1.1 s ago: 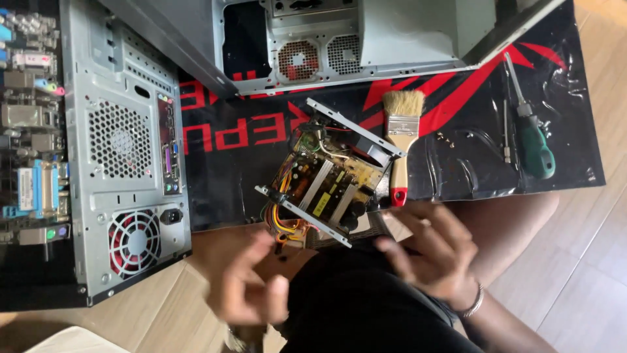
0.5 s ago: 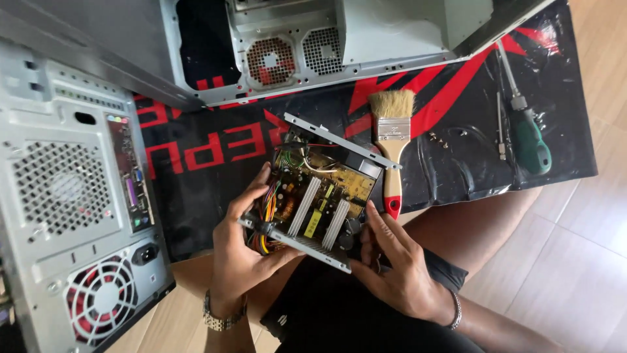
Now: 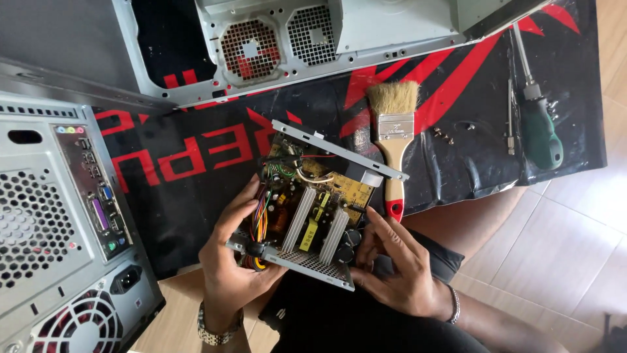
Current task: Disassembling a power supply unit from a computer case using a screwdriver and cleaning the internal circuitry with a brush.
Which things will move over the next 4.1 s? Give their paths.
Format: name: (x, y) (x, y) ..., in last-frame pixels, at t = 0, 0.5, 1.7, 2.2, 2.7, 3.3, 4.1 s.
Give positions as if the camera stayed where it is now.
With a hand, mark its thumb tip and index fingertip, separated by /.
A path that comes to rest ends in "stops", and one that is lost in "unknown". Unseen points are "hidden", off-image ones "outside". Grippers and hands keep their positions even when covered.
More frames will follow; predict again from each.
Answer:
green-handled screwdriver: (534, 103) (534, 103) (532, 107) (596, 156) (581, 196) (576, 207) (504, 223)
left hand: (296, 251)/(253, 203) (300, 252)/(255, 204) outside (492, 255)/(489, 242) (438, 157)/(459, 141) (544, 314)/(545, 309) outside
right hand: (349, 272)/(375, 209) (350, 271)/(373, 210) (539, 141)/(569, 126) outside outside outside (562, 241)/(549, 183)

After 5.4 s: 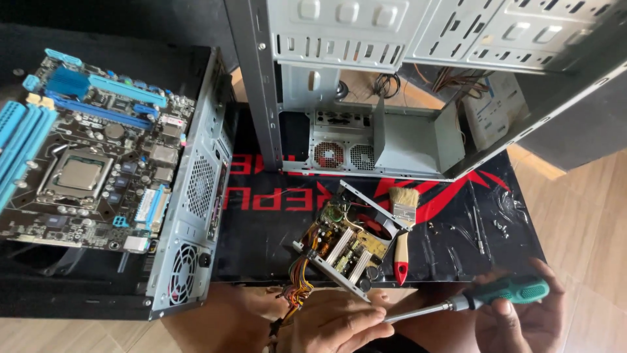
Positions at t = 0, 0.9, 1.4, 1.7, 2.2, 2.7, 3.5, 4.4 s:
green-handled screwdriver: (470, 301) (490, 305) (495, 277) (472, 256) (450, 249) (416, 237) (418, 240) (424, 243)
left hand: (396, 328)/(382, 313) (415, 322)/(408, 305) (406, 302)/(388, 268) (396, 292)/(374, 271) (390, 288)/(369, 270) (386, 286)/(368, 271) (385, 285)/(369, 269) (386, 290)/(369, 274)
right hand: (502, 303)/(536, 265) (523, 313)/(559, 274) (518, 282)/(577, 261) (480, 265)/(542, 244) (452, 259)/(502, 232) (430, 252)/(442, 221) (435, 261)/(438, 227) (436, 257)/(442, 222)

